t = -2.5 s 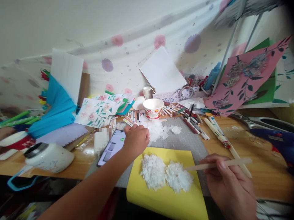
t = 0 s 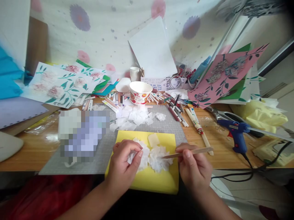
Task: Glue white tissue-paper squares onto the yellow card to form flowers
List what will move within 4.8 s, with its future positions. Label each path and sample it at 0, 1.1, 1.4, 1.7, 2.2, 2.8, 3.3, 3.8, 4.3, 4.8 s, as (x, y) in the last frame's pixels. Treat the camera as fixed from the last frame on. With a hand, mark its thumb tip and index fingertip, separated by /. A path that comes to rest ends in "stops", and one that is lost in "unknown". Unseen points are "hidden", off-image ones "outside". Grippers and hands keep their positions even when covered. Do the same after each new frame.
wooden craft stick: hidden (204, 150) (194, 140) (198, 147) (191, 146) (190, 144) (189, 145) (199, 144) (196, 138) (195, 141)
white tissue-paper square: (137, 154) (140, 143) (143, 142) (147, 147) (140, 144) (141, 144) (141, 143) (132, 137) (148, 135) hidden
left hand: (138, 150)/(141, 155) (135, 143)/(137, 145) (137, 140)/(138, 141) (141, 146)/(144, 146) (137, 142)/(135, 141) (139, 143)/(137, 142) (138, 141)/(137, 140) (131, 134)/(128, 131) (147, 131)/(150, 132) (147, 134)/(149, 138)

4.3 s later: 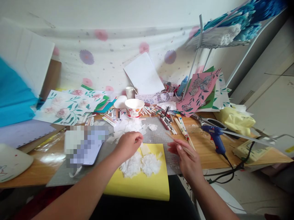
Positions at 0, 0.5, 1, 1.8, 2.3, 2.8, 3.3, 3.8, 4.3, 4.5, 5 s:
wooden craft stick: (177, 142) (179, 146) (183, 172) (189, 152) (175, 152) (177, 147) stops
blue hot glue gun: (215, 135) (215, 135) (215, 135) (215, 135) (215, 135) (213, 132) (220, 135) (177, 188) (175, 187) (178, 187) (178, 178)
yellow card with tissue flowers: (138, 171) (138, 171) (138, 171) (153, 171) (150, 171) (152, 169) (152, 169) (152, 169) (152, 169) (151, 170) (145, 169)
white tissue-paper square: (145, 150) (146, 147) (117, 127) hidden hidden hidden hidden hidden hidden hidden hidden
left hand: (140, 141)/(143, 141) (142, 144)/(143, 147) (115, 131)/(117, 129) (117, 183)/(122, 173) (135, 188)/(136, 169) (138, 188)/(142, 172) (135, 187)/(141, 175) (134, 186)/(138, 176) (139, 201)/(139, 171) (130, 188)/(139, 174) (120, 169)/(131, 161)
right hand: (177, 146)/(173, 144) (174, 143)/(170, 144) (176, 175)/(173, 173) (183, 160)/(183, 161) (172, 155)/(169, 157) (210, 143)/(209, 139) (209, 139)/(213, 142) (174, 196)/(173, 196) (173, 192)/(175, 196) (175, 193)/(174, 194) (174, 185)/(175, 185)

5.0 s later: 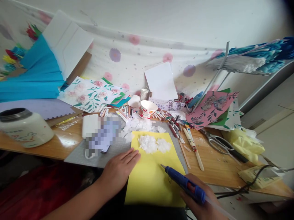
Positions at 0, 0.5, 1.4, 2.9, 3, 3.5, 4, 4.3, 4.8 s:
blue hot glue gun: (184, 184) (171, 173) (173, 176) (173, 177) (173, 178) (172, 179) (173, 177) (174, 176) (173, 178)
left hand: (131, 162)/(141, 157) (127, 180)/(143, 168) (130, 174)/(142, 169) stops
right hand: (181, 190)/(181, 191) (173, 180)/(175, 184) (175, 183)/(177, 185) (175, 186)/(176, 188) (176, 187)/(178, 190) (174, 187)/(176, 191) (179, 187)/(178, 187) (180, 185)/(179, 187) (179, 190)/(179, 191)

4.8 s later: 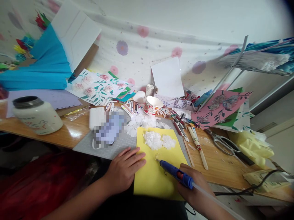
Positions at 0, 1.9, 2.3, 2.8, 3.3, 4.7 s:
wooden craft stick: (189, 153) (189, 153) (189, 153) (189, 153) (189, 153) (189, 143)
blue hot glue gun: (176, 174) (228, 153) stops
white tissue-paper square: hidden hidden hidden hidden (146, 133) (144, 144)
left hand: (135, 166)/(146, 163) (134, 169)/(150, 168) (140, 135)/(144, 134) (143, 127)/(145, 131) (141, 132)/(142, 135) (142, 142)/(138, 148)
right hand: (182, 185)/(182, 186) (225, 157)/(226, 161) (192, 156)/(192, 152) (191, 150)/(186, 145) (186, 156)/(183, 150) (196, 157)/(188, 148)

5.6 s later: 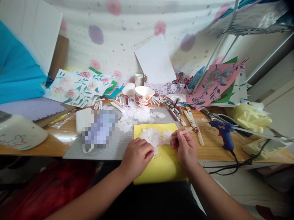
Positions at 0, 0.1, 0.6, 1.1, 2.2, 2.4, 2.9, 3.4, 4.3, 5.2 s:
wooden craft stick: hidden hidden hidden hidden (175, 129) (176, 129) (177, 130) (168, 132) hidden hidden
white tissue-paper square: (155, 150) (155, 151) (157, 145) (157, 145) (159, 145) (159, 145) (160, 148) (160, 149) stops
left hand: (149, 151)/(151, 155) (149, 149)/(150, 154) (153, 146)/(152, 150) (149, 144)/(149, 149) (154, 146)/(155, 149) (154, 146)/(157, 148) (156, 148)/(156, 151) (157, 150)/(156, 151) (138, 143)/(141, 137) (145, 148)/(147, 152)
right hand: (178, 132)/(173, 136) (178, 132)/(173, 136) (183, 132)/(178, 135) (169, 132)/(166, 138) (161, 127)/(164, 135) (162, 126)/(164, 134) (164, 126)/(166, 135) (158, 128)/(160, 135) (182, 133)/(178, 139) (171, 136)/(169, 142)

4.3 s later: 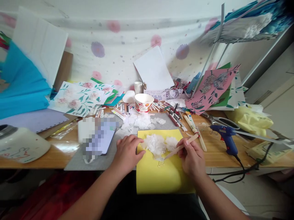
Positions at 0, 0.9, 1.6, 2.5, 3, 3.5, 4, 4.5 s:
wooden craft stick: (181, 147) (171, 149) (163, 146) (172, 147) (178, 144) (179, 145) (178, 146) (174, 147)
white tissue-paper square: hidden hidden hidden hidden (127, 135) (128, 133) (146, 151) (151, 157)
left hand: (140, 150)/(142, 144) (147, 156)/(149, 160) (153, 160)/(154, 166) (146, 152)/(148, 155) (121, 139)/(123, 136) (123, 136)/(126, 141) (143, 153)/(143, 158) (148, 160)/(148, 161)
right hand: (183, 139)/(180, 145) (172, 142)/(170, 148) (160, 140)/(163, 148) (172, 140)/(169, 147) (181, 140)/(176, 143) (181, 141)/(177, 145) (181, 143)/(176, 146) (176, 142)/(171, 147)

